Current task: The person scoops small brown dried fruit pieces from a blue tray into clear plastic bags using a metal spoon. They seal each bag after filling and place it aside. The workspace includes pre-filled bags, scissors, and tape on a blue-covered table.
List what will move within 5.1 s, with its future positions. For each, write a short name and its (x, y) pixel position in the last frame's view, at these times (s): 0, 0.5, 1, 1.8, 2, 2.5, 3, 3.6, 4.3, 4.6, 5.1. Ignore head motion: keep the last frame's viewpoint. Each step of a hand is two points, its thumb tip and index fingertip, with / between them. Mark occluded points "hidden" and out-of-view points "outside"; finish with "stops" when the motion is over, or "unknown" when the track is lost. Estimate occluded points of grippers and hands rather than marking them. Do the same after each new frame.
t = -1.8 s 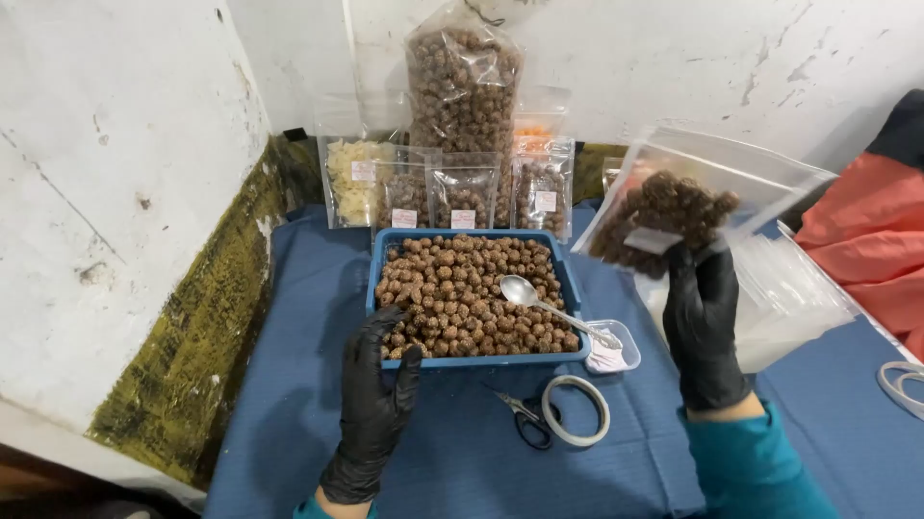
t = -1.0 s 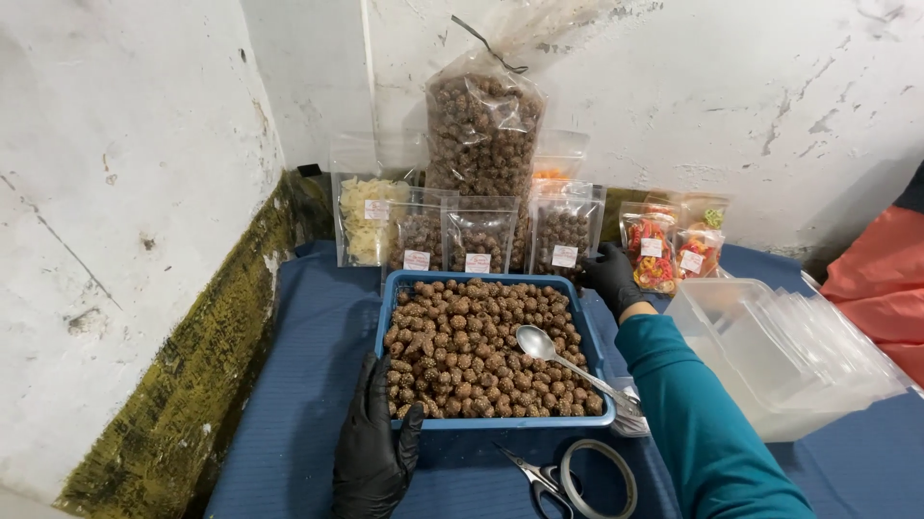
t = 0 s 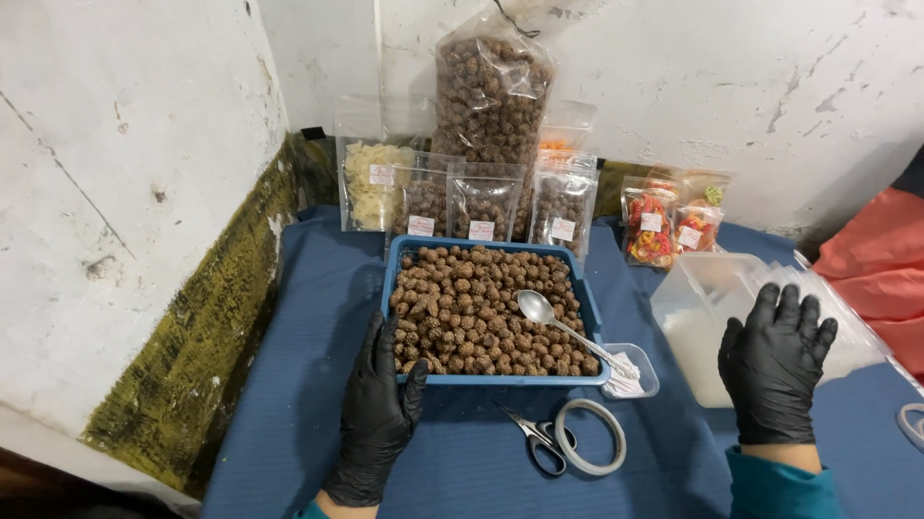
unlabeled clear zip pouch: hidden hidden (649, 327) (405, 435) (419, 442) (423, 460) (442, 461) (375, 431) (380, 431) (380, 436) (388, 429)
metal spoon: (570, 330) (570, 330) (570, 330) (570, 330) (570, 330) (570, 330) (570, 330) (574, 334) (596, 317) (593, 322) (582, 323)
left hand: (424, 366)/(392, 318) (424, 371)/(393, 322) (511, 451)/(432, 362) (494, 466)/(444, 358) (499, 489)/(468, 371) (502, 505)/(488, 385) (505, 491)/(510, 401) (474, 414)/(435, 322) (476, 423)/(445, 332) (476, 433)/(446, 341) (484, 428)/(453, 342)
right hand: (737, 327)/(774, 289) (752, 353)/(752, 340) (733, 383)/(742, 388) (499, 439)/(495, 422) (519, 421)/(505, 406) (511, 435)/(511, 444) (498, 445)/(482, 425) (616, 371)/(615, 340) (633, 333)/(616, 326) (643, 329)/(623, 327) (654, 325)/(627, 328)

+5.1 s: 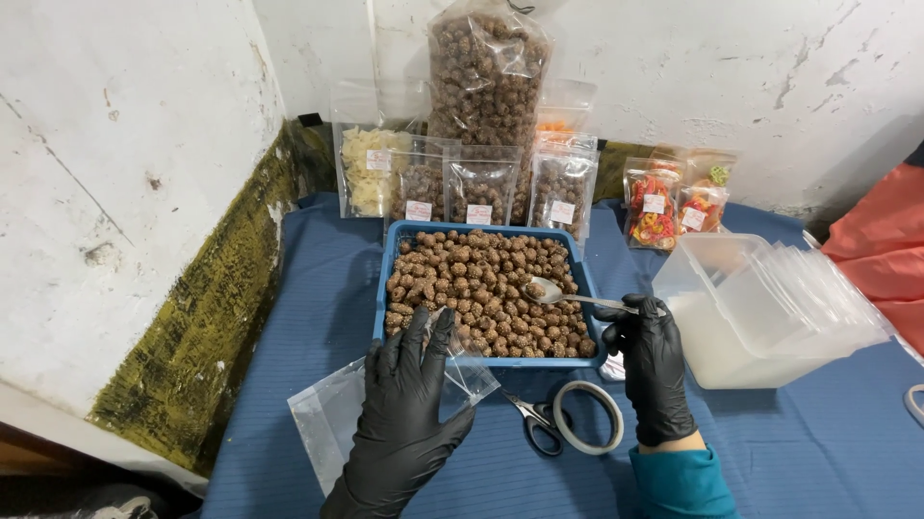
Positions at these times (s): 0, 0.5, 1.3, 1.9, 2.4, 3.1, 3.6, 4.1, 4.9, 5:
metal spoon: (580, 298) (561, 313) (586, 310) (570, 303) (559, 314) (595, 305) (562, 302) (559, 302) (566, 302) (557, 312)
right hand: (652, 299)/(626, 303) (656, 312)/(622, 315) (638, 311)/(613, 314) (636, 305)/(609, 307) (647, 317)/(613, 318) (635, 314)/(615, 309) (616, 311)/(596, 309) (617, 307)/(595, 309) (647, 312)/(613, 311) (643, 318)/(608, 318)

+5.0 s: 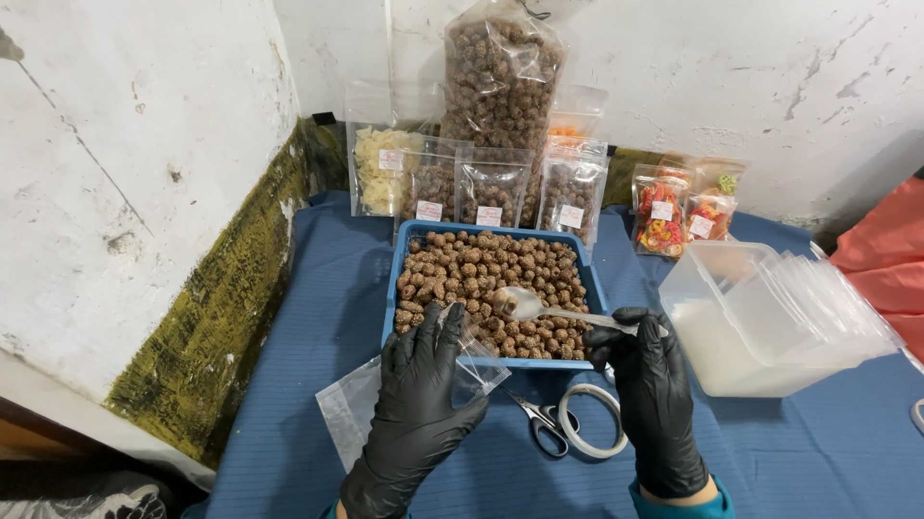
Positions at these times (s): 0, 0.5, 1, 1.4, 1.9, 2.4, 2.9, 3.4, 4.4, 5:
metal spoon: (566, 314) (605, 305) (582, 303) (578, 304) (566, 304) (574, 301) (559, 322) (586, 297) (593, 301) (577, 309)
right hand: (652, 322)/(617, 322) (653, 322)/(630, 314) (621, 317)/(601, 314) (635, 312)/(611, 311) (617, 314)/(595, 310) (637, 312)/(608, 309) (641, 334)/(606, 328) (639, 323)/(614, 304) (653, 308)/(624, 305) (665, 322)/(623, 316)

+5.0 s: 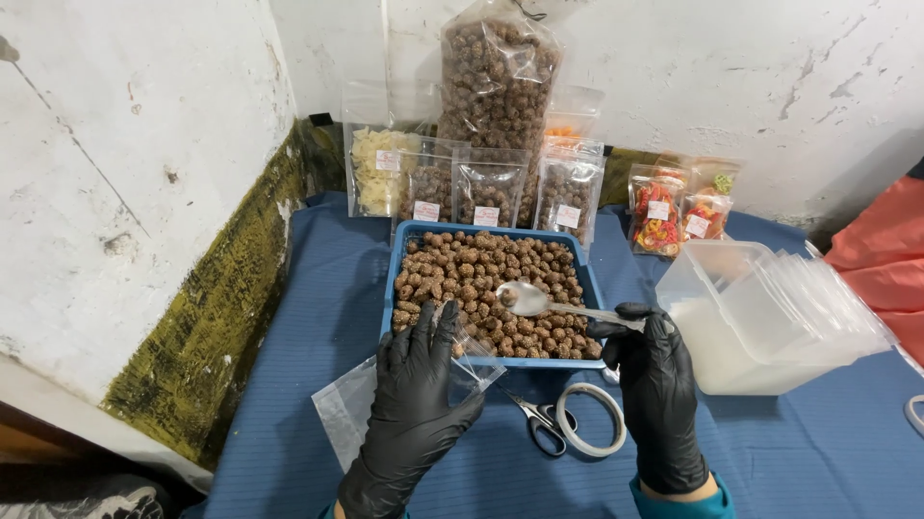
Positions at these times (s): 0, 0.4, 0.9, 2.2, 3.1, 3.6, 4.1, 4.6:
metal spoon: (573, 308) (559, 321) (598, 313) (597, 306) (578, 301) (571, 306) (576, 305) (582, 308)
right hand: (661, 320)/(620, 315) (631, 345)/(597, 333) (649, 312)/(620, 312) (654, 325)/(626, 314) (637, 309)/(610, 305) (636, 310)/(606, 309) (656, 315)/(619, 313) (642, 331)/(616, 321)

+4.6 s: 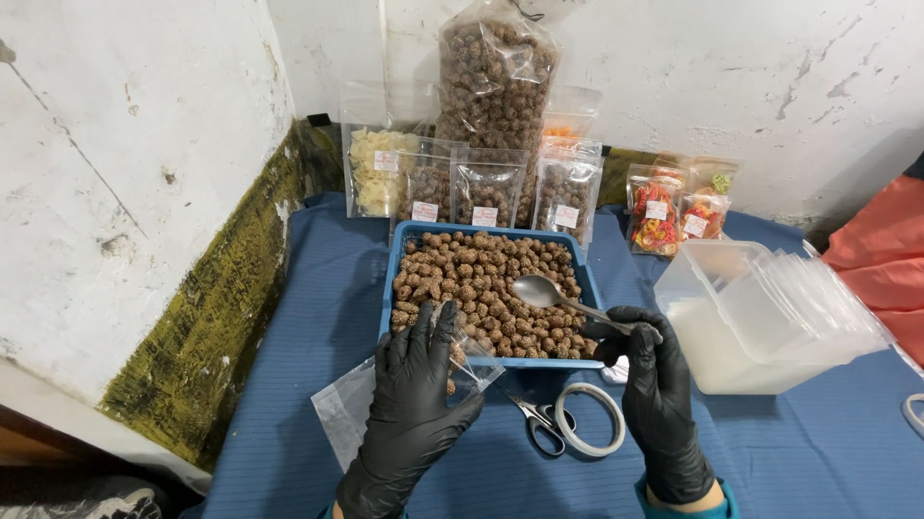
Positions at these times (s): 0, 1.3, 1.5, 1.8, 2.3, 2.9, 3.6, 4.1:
unlabeled clear zip pouch: (404, 395) (405, 395) (405, 395) (407, 393) (443, 352) (447, 361) (500, 349) (522, 355)
metal spoon: (580, 307) (574, 300) (569, 306) (536, 342) (579, 309) (570, 319) stops
left hand: (488, 391)/(451, 308) (487, 390)/(454, 309) (488, 391)/(454, 309) (488, 387)/(453, 305) (500, 385)/(416, 297) (507, 392)/(412, 307) (462, 368)/(435, 311) (485, 382)/(488, 365)
right hand: (640, 330)/(614, 320) (644, 313)/(612, 307) (647, 318)/(614, 313) (610, 355)/(576, 343) (635, 310)/(612, 307) (610, 344)/(623, 326) (554, 367)/(542, 347) (570, 371)/(568, 350)

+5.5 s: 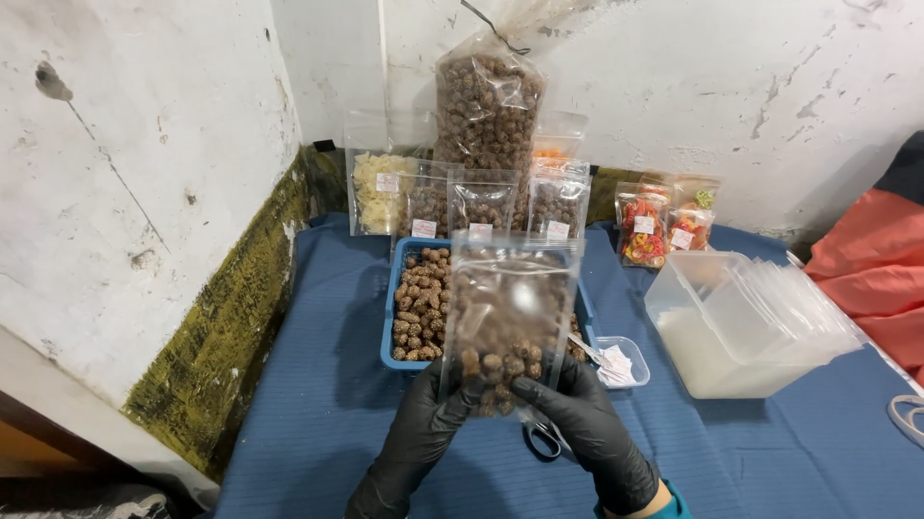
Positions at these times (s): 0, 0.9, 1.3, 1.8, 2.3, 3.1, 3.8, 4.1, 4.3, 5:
unlabeled clear zip pouch: (508, 332) (516, 377) (511, 363) (480, 370) (423, 355) (402, 362) (401, 363) (401, 361) (402, 363) (417, 369)
metal spoon: (566, 333) (566, 333) (566, 333) (566, 333) (566, 333) (559, 303) (569, 261) (553, 255) (548, 264) (591, 291)
left hand: (483, 374)/(490, 362) (500, 382)/(507, 373) (474, 363)/(481, 345) (529, 412)/(451, 311) (473, 371)/(405, 290) (459, 375)/(399, 297) (456, 376)/(402, 298) (455, 378)/(396, 305) (456, 380)/(401, 303) (473, 386)/(422, 308)
right hand: (517, 382)/(507, 354) (515, 388)/(505, 375) (520, 376)/(491, 373) (476, 422)/(449, 372) (522, 386)/(528, 338) (606, 304)/(601, 294) (594, 285)/(580, 266) (582, 271)/(564, 260) (573, 284)/(557, 269) (622, 310)/(606, 302)

